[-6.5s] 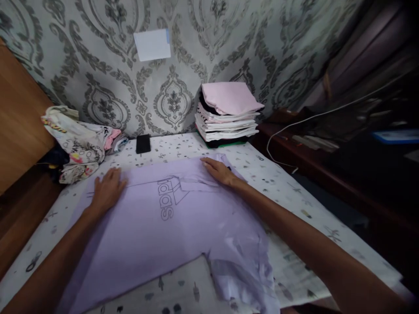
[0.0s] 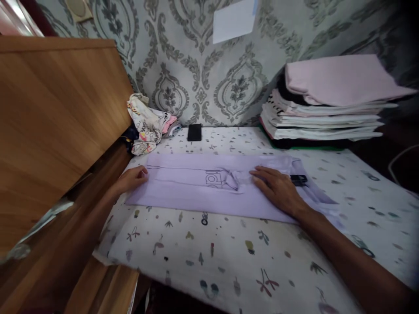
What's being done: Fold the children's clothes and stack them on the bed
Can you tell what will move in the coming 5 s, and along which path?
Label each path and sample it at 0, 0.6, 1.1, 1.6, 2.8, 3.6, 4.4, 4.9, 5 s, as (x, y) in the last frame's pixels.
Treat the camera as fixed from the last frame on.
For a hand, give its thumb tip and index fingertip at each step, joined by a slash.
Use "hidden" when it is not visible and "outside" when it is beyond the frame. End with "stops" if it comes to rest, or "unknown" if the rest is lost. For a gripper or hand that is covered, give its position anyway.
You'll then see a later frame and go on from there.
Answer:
left hand: (148, 179)/(147, 176) (162, 201)/(163, 185) (256, 202)/(263, 189) (261, 202)/(264, 188) (271, 156)/(265, 157) (226, 165)/(221, 166) (154, 173)/(150, 174) (148, 173)/(147, 170) (153, 172)/(152, 167)
right hand: (255, 179)/(249, 173) (234, 201)/(227, 188) (265, 240)/(251, 223) (318, 234)/(307, 229) (375, 224)/(353, 213) (294, 186)/(284, 179) (270, 157)/(269, 158) (261, 159)/(264, 153) (268, 156)/(266, 152)

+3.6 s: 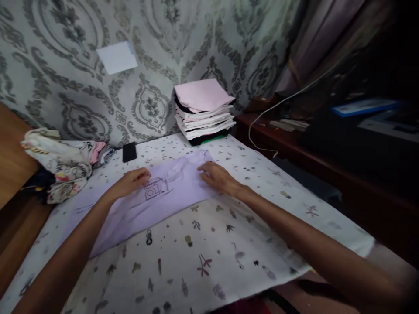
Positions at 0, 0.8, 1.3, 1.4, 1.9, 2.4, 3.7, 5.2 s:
lavender T-shirt: (149, 197) (149, 195) (150, 195) (149, 197) (140, 198) (144, 195) (149, 195) (151, 193)
left hand: (150, 177)/(149, 179) (79, 216)/(77, 220) (73, 220)/(73, 216) (77, 215)/(78, 209) (178, 179)/(181, 173) (180, 178)/(178, 168) (60, 209)/(66, 205) (86, 181)/(85, 180)
right hand: (201, 173)/(196, 170) (187, 156)/(187, 157) (183, 159)/(185, 154) (185, 156)/(185, 152) (197, 166)/(197, 167) (188, 177)/(182, 171) (68, 279)/(69, 266) (84, 224)/(75, 219)

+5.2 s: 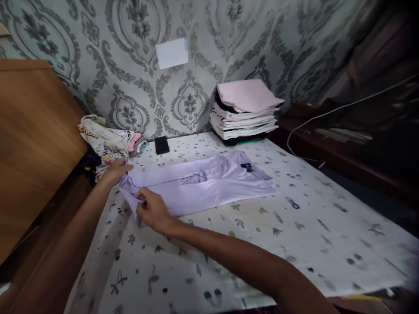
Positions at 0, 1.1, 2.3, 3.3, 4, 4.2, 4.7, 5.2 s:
lavender T-shirt: (193, 187) (213, 181) (206, 184) (207, 183) stops
left hand: (132, 167)/(130, 166) (190, 160)/(187, 160) (164, 163)/(161, 165) (170, 190)/(170, 190) (160, 225)/(167, 221) (160, 212)/(161, 209) (164, 171)/(165, 166) (164, 166)/(160, 167)
right hand: (139, 206)/(132, 200) (209, 203)/(202, 187) (189, 158)/(187, 157) (172, 176)/(169, 172) (171, 180)/(168, 175) (173, 174)/(169, 170) (176, 193)/(174, 186) (173, 180)/(173, 171)

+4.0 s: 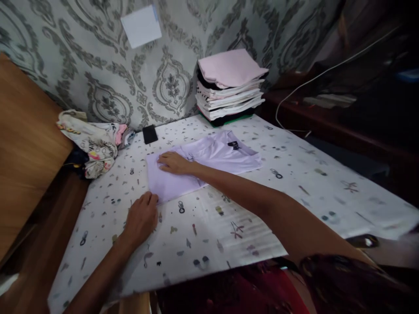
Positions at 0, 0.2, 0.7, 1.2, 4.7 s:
lavender T-shirt: (194, 164) (195, 164) (196, 164) (197, 164) (209, 160)
left hand: (152, 209)/(158, 205) (149, 197)/(151, 195) (153, 160)/(154, 155) (152, 155)/(149, 156) (226, 157)/(222, 147)
right hand: (161, 167)/(158, 163) (161, 161)/(158, 158) (165, 179)/(164, 172) (162, 167)/(162, 158) unknown

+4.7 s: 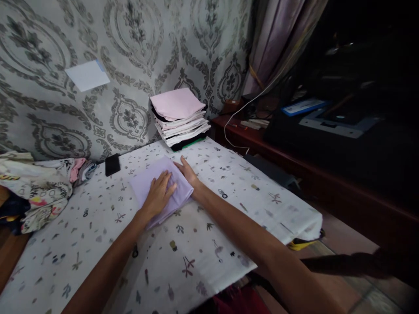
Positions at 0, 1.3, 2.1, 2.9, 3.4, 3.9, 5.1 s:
lavender T-shirt: (160, 190) (160, 189) (153, 193) (157, 193) (159, 193) (148, 200) (177, 99)
left hand: (174, 186)/(173, 175) (138, 171)/(136, 175) (144, 201)/(143, 204) (146, 225)/(143, 230) (141, 213)/(135, 203) (137, 207)/(137, 204) (162, 112)/(156, 104)

